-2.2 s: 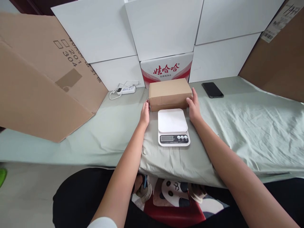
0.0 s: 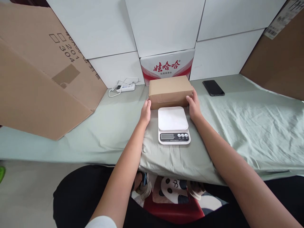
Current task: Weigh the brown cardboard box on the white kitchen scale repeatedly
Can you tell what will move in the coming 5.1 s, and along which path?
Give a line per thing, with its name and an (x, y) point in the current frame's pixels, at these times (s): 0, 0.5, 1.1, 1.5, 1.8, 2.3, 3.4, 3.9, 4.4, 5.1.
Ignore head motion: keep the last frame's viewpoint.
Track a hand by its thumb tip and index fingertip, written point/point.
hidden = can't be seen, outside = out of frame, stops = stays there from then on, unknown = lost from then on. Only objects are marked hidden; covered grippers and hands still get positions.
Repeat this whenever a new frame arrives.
small brown cardboard box: (170, 92) (168, 92) (175, 88) (174, 100) (174, 107) (179, 105) stops
left hand: (149, 99)/(153, 97) (147, 98)/(150, 99) (151, 107)/(154, 100) (149, 119)/(151, 108) (148, 128)/(149, 113) (150, 132)/(151, 115) (153, 130)/(152, 112) (152, 132)/(147, 111) (151, 131)/(146, 111) (150, 130)/(146, 111)
right hand: (185, 95)/(186, 86) (183, 97)/(184, 86) (191, 104)/(204, 84) (190, 121)/(205, 99) (192, 126)/(206, 104) (195, 125)/(208, 102) (194, 127)/(206, 105) (202, 124)/(207, 106) (202, 125)/(203, 108) (201, 123)/(201, 109)

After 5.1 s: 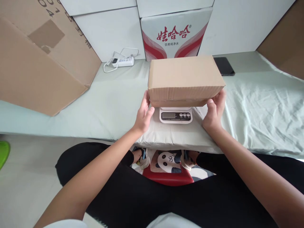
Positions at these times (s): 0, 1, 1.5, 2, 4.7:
small brown cardboard box: (185, 81) (189, 75) (190, 54) (185, 65) (180, 66)
left hand: (152, 108)/(148, 88) (156, 94)/(155, 77) (148, 63)/(160, 57) (151, 72)/(155, 67) (157, 81)/(157, 69)

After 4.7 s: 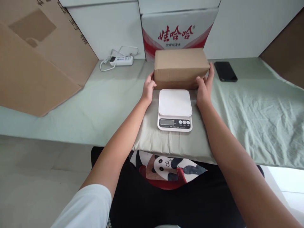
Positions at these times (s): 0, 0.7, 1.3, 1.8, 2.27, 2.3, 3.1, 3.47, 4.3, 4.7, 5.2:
small brown cardboard box: (181, 69) (184, 62) (185, 83) (186, 85) (186, 84) (186, 84) (181, 58) (178, 70) stops
left hand: (157, 83)/(157, 71) (155, 83)/(154, 66) (150, 105)/(152, 88) (146, 103)/(146, 87) (146, 104)/(146, 88) (146, 104)/(146, 88) (153, 70)/(156, 64) (152, 75)/(157, 71) (151, 76)/(155, 71) (151, 74)/(155, 71) (152, 74)/(154, 74)
right hand: (196, 79)/(207, 63) (199, 81)/(220, 57) (206, 100)/(219, 81) (210, 100)/(223, 81) (212, 101)/(223, 81) (212, 101)/(223, 81) (200, 69)/(210, 51) (194, 77)/(203, 62) stops

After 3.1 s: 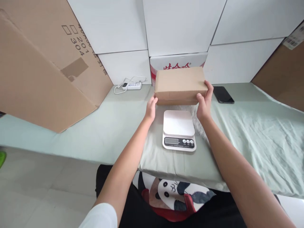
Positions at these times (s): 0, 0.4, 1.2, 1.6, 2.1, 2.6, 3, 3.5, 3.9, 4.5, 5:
small brown cardboard box: (181, 86) (180, 93) (180, 92) (179, 92) (179, 92) (180, 93) (180, 93) (180, 93) (185, 92) (189, 111) (188, 110)
left hand: (158, 95)/(161, 89) (157, 97)/(161, 94) (156, 99)/(160, 94) (156, 97)/(160, 94) (157, 97)/(159, 97) (157, 97)/(158, 99) (156, 96)/(158, 99) (157, 96)/(159, 95) (153, 107)/(155, 96) (153, 123)/(158, 111) (153, 124)/(157, 111)
right hand: (197, 95)/(204, 81) (193, 100)/(200, 88) (195, 99)/(201, 88) (195, 99)/(200, 88) (195, 99)/(200, 88) (195, 99)/(201, 88) (194, 98)/(201, 87) (193, 99)/(199, 88) (199, 106)/(214, 87) (205, 125)/(217, 107) (205, 125)/(220, 107)

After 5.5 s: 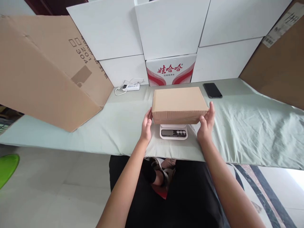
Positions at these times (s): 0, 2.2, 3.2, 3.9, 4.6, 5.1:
small brown cardboard box: (180, 106) (174, 91) (178, 107) (178, 107) (175, 89) (174, 92)
right hand: (200, 117)/(210, 102) (187, 98)/(193, 85) (198, 116)/(204, 102) (200, 117)/(205, 101) (191, 93)/(194, 81) (189, 94)/(189, 84)

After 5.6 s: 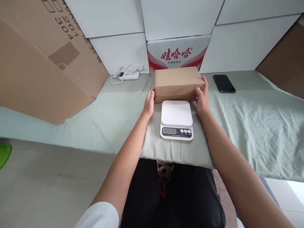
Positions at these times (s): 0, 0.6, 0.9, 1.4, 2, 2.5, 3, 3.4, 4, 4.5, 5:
small brown cardboard box: (178, 84) (177, 85) (178, 84) (180, 81) (186, 100) (186, 100) (187, 72) (179, 82) stops
left hand: (152, 89)/(157, 87) (150, 88)/(153, 86) (151, 88)/(156, 87) (146, 96)/(152, 87) (148, 118)/(154, 104) (149, 119)/(153, 102) (142, 90)/(151, 82) (152, 88)/(157, 86) (153, 88)/(156, 88) (152, 87)/(154, 86) (154, 88)/(158, 87)
right hand: (197, 85)/(197, 75) (196, 87)/(201, 76) (195, 89)/(201, 77) (203, 96)/(210, 72) (209, 116)/(216, 95) (214, 116)/(221, 94) (218, 91)/(222, 64) (197, 89)/(202, 74) (194, 89)/(200, 75) (196, 88)/(200, 75) (194, 90)/(200, 76)

